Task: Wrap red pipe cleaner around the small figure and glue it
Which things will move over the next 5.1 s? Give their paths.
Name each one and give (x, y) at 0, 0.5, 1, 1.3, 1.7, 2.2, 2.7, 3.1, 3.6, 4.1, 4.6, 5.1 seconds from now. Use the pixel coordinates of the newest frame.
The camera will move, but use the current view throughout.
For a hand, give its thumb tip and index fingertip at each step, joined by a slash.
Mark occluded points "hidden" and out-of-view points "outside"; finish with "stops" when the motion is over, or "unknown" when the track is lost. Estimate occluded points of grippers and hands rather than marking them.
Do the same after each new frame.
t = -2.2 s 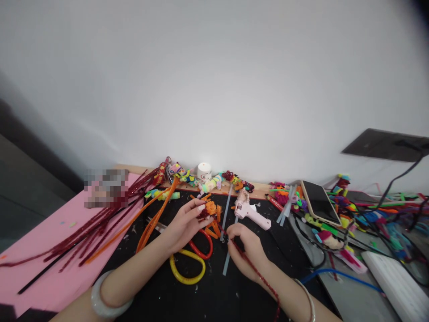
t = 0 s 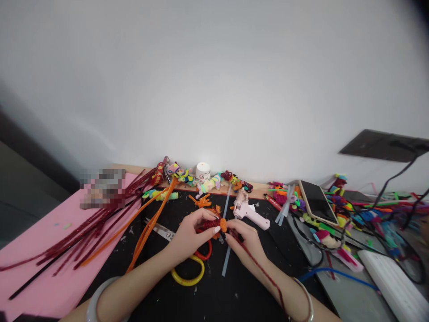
small red and orange pipe cleaner figure: (213, 225) (214, 225) (214, 225) (213, 227) (214, 226) (214, 227) (214, 226) (206, 211) stops
glittery red pipe cleaner: (263, 270) (262, 272) (263, 272) (261, 274) (259, 274) (259, 275) (261, 273) (258, 270) (271, 273) (269, 273) (271, 277) (271, 278)
left hand: (218, 228)/(214, 224) (219, 230)/(215, 225) (219, 230)/(216, 225) (220, 232)/(215, 226) (219, 232)/(215, 226) (219, 232)/(214, 227) (218, 230)/(213, 225) (210, 214)/(203, 212) stops
right hand: (226, 234)/(222, 230) (226, 234)/(222, 233) (227, 233)/(223, 231) (226, 235)/(223, 233) (226, 234)/(223, 235) (226, 235)/(223, 234) (227, 233)/(222, 229) (233, 229)/(224, 218) (235, 231)/(234, 229) (233, 229)/(221, 218) (231, 233)/(224, 232) (231, 236)/(225, 237)

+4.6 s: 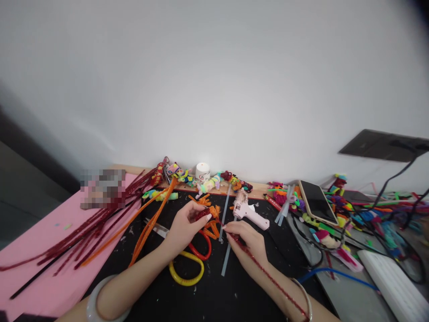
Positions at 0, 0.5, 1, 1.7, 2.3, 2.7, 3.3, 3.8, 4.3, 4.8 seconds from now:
small red and orange pipe cleaner figure: (204, 213) (205, 213) (204, 212) (208, 220) (211, 224) stops
glittery red pipe cleaner: (269, 276) (270, 277) (269, 279) (255, 280) (253, 278) (252, 276) (251, 275) (249, 276) (247, 276) (244, 277)
left hand: (211, 216)/(204, 214) (211, 216)/(204, 214) (210, 214)/(203, 214) (214, 222)/(208, 220) (216, 227)/(212, 223) (217, 228)/(214, 222) stops
right hand: (230, 232)/(224, 232) (231, 236)/(224, 236) (235, 240)/(230, 235) (227, 240)/(221, 235) (228, 235)/(229, 247) (230, 236)/(230, 248) (229, 235)/(230, 248) (229, 235)/(226, 244) stops

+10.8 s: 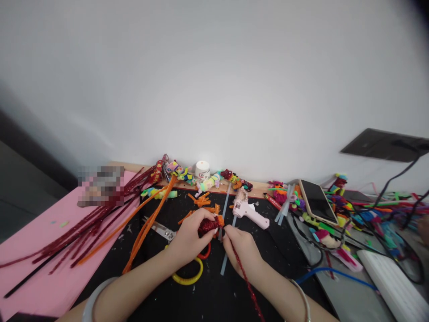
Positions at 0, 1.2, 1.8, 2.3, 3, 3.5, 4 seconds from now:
glittery red pipe cleaner: (245, 276) (246, 276) (248, 276) (246, 275) (246, 276) (251, 277) (257, 272)
right hand: (226, 234)/(226, 245) (227, 233)/(227, 245) (228, 233)/(227, 245) (227, 234)/(227, 245) (228, 234)/(226, 245) (229, 238)/(232, 251) (231, 230)/(226, 235)

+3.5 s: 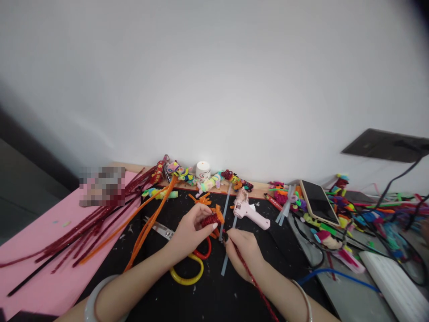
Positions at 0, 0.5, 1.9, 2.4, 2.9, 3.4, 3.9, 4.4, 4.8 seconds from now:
small red and orange pipe cleaner figure: (211, 219) (216, 221) (213, 224) (211, 223) (210, 222) (214, 222) (214, 221) (212, 213) (205, 208)
glittery red pipe cleaner: (251, 277) (257, 272) (255, 275) (281, 273) (285, 275) (286, 278) (288, 277) (262, 277) (238, 265)
left hand: (216, 224)/(212, 217) (219, 227)/(215, 214) (217, 231)/(220, 221) (216, 231)/(218, 221) (216, 230)/(217, 213) (218, 229)/(220, 212) (216, 230)/(222, 212) (215, 221)/(215, 204) (207, 209)/(206, 195)
right hand: (229, 238)/(232, 251) (231, 230)/(227, 235) (229, 231)/(224, 235) (238, 222)/(241, 241) (237, 223)/(240, 240) (236, 223)/(239, 241) (236, 223)/(238, 241) (235, 227)/(231, 227) (244, 216)/(239, 210)

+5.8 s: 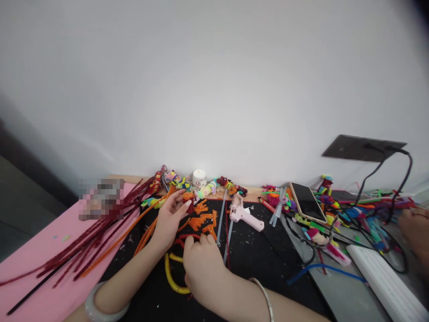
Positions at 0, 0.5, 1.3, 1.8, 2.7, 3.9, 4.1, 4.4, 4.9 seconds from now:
small red and orange pipe cleaner figure: (188, 200) (171, 188) (198, 209) (197, 212) (197, 211) (198, 210) (198, 209) (199, 210) (198, 213)
scissors with yellow and red handles: (176, 250) (217, 221) (225, 227) (225, 227) (228, 224) (227, 224) (231, 221) (224, 228) (225, 228)
left hand: (190, 202)/(186, 190) (172, 191)/(166, 179) (201, 213)/(200, 206) (201, 215)/(201, 211) (200, 213)/(198, 209) (200, 214)/(198, 211) (200, 213)/(198, 209) (200, 215)/(199, 209) (201, 216)/(200, 211)
right hand: (193, 267)/(190, 250) (226, 248)/(221, 241) (230, 240)/(231, 232) (230, 238)/(232, 232) (228, 237)/(233, 230) (227, 236)/(232, 234) (231, 235)/(234, 229) (227, 240)/(230, 235) (227, 238)/(232, 237)

